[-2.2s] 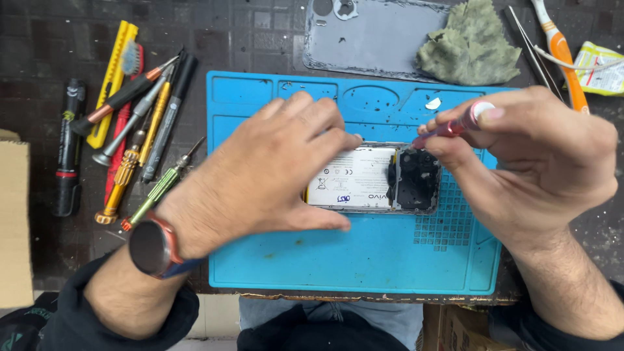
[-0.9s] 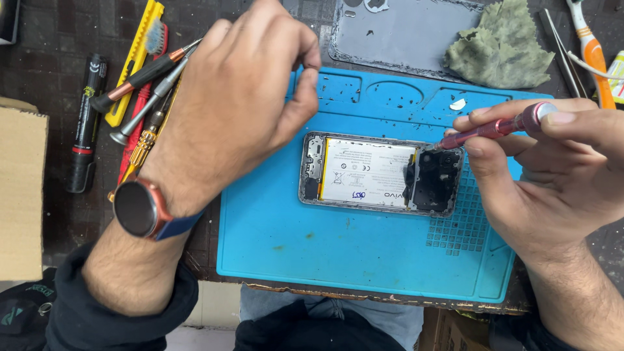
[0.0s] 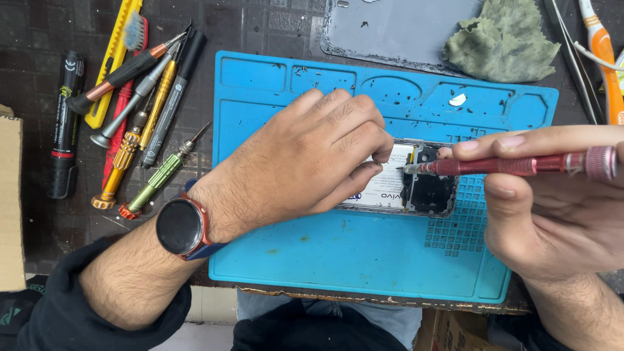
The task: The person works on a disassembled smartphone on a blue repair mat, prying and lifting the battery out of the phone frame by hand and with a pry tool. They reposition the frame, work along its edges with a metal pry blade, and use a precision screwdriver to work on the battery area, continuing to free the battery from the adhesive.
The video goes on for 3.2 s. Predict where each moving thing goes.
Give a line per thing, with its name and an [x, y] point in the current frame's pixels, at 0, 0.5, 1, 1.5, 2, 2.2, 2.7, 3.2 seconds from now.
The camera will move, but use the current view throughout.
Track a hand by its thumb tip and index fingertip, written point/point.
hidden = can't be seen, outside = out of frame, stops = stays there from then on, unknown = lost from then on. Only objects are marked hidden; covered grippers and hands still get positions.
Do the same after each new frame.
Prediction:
red precision screwdriver: [507, 166] [477, 180] [502, 137] [489, 116] stops
left hand: [372, 173]/[374, 154] [366, 171]/[374, 155] [359, 170]/[376, 145] stops
right hand: [500, 168]/[512, 144] [475, 173]/[504, 163] [511, 142]/[521, 126] [508, 101]/[545, 61] [508, 102]/[537, 66] [510, 106]/[536, 68] [508, 103]/[547, 56] [505, 108]/[547, 59]

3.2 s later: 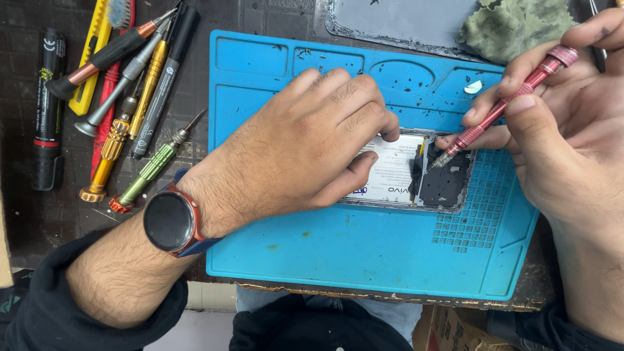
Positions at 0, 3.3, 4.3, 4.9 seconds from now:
red precision screwdriver: [501, 108] [474, 187] [465, 197] [459, 198]
right hand: [518, 97]/[567, 44] [461, 202]/[505, 187] [447, 202]/[482, 199] [442, 193]/[483, 197]

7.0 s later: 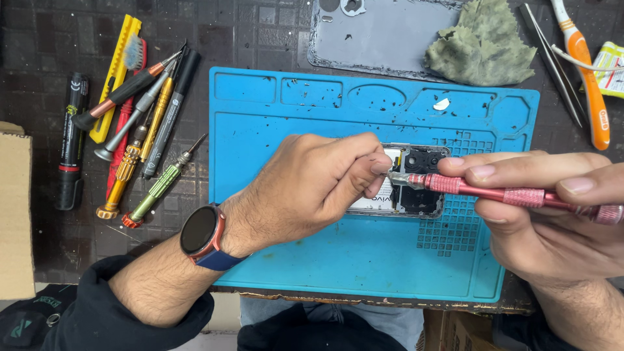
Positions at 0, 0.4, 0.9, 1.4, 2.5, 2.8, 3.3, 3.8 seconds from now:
red precision screwdriver: [502, 194] [534, 131] [544, 109] [540, 111] [533, 112] stops
left hand: [386, 161]/[374, 175] [379, 154]/[394, 161] [382, 162]/[399, 144] [383, 163]/[399, 141] [415, 201]/[420, 137] [430, 227]/[443, 154] [418, 224]/[443, 160] [411, 231]/[443, 164]
right hand: [496, 189]/[536, 163] [543, 136]/[525, 126] [536, 112]/[584, 57] [531, 114]/[575, 66] [520, 120]/[577, 65] [517, 118]/[563, 76] [520, 115]/[574, 67] [515, 115]/[570, 72]

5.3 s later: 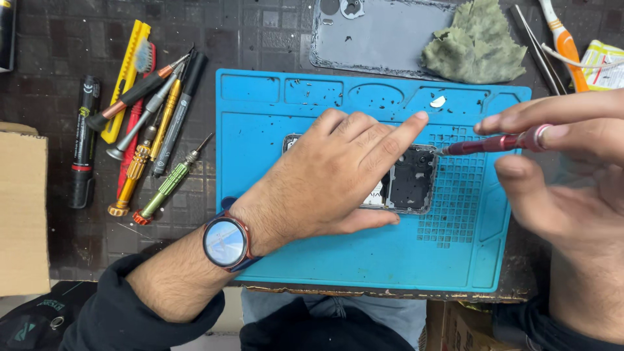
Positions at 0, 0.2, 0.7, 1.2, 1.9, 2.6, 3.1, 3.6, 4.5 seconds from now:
red precision screwdriver: [495, 144] [491, 141] [491, 141] [494, 150] [482, 156] [518, 121] [523, 115] [521, 116] [516, 124]
left hand: [392, 225]/[418, 114] [392, 225]/[416, 114] [391, 226]/[414, 118] [392, 226]/[414, 118] [391, 227]/[413, 118] [388, 184]/[389, 99] [310, 88]/[298, 81] [306, 79]/[292, 79] [300, 74]/[294, 66]
right hand: [487, 154]/[549, 132] [481, 146]/[542, 132] [477, 153]/[545, 133] [469, 164]/[538, 140] [461, 165]/[530, 140] [513, 128]/[540, 117] [517, 119]/[534, 109] [516, 119]/[531, 110] [515, 124]/[527, 117]

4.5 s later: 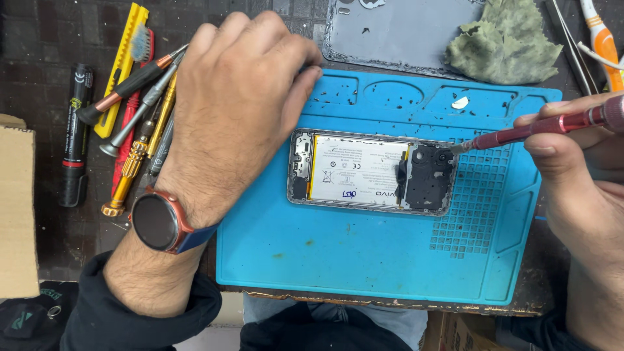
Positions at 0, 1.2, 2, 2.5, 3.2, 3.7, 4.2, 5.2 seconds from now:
red precision screwdriver: [538, 128] [535, 127] [537, 132] [537, 130] [537, 128] [541, 126] [544, 157] [540, 121]
left hand: [310, 68]/[304, 59] [304, 68]/[299, 74] [303, 75]/[289, 84] [302, 73]/[287, 71] [308, 71]/[289, 75] [326, 106]/[310, 106] [391, 155]/[380, 146] [373, 156]/[379, 140]
right hand: [537, 129]/[550, 121] [534, 129]/[547, 121] [526, 139]/[543, 126] [529, 135]/[542, 121] [523, 138]/[548, 121] [553, 140]/[564, 123] [592, 182]/[567, 146] [580, 120]/[582, 100]

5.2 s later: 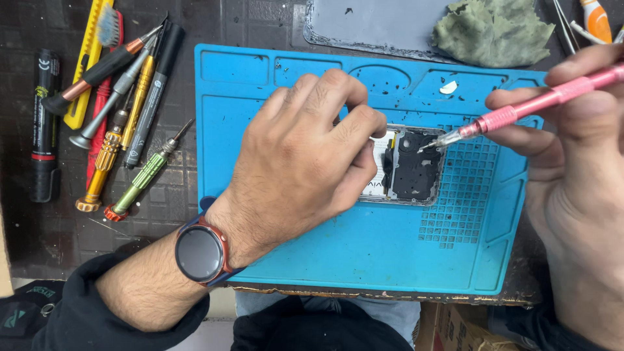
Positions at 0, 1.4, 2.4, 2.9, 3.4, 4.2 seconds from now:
red precision screwdriver: [531, 106] [472, 151] [473, 153] [479, 155] [473, 153] [471, 222]
left hand: [361, 146]/[366, 128] [368, 144]/[362, 132] [384, 193]/[376, 139] [385, 193]/[376, 139] stops
right hand: [572, 104]/[574, 83] [491, 141]/[516, 103] [491, 146]/[520, 106] [493, 149]/[521, 122] [491, 142]/[519, 106] [466, 220]/[514, 214]

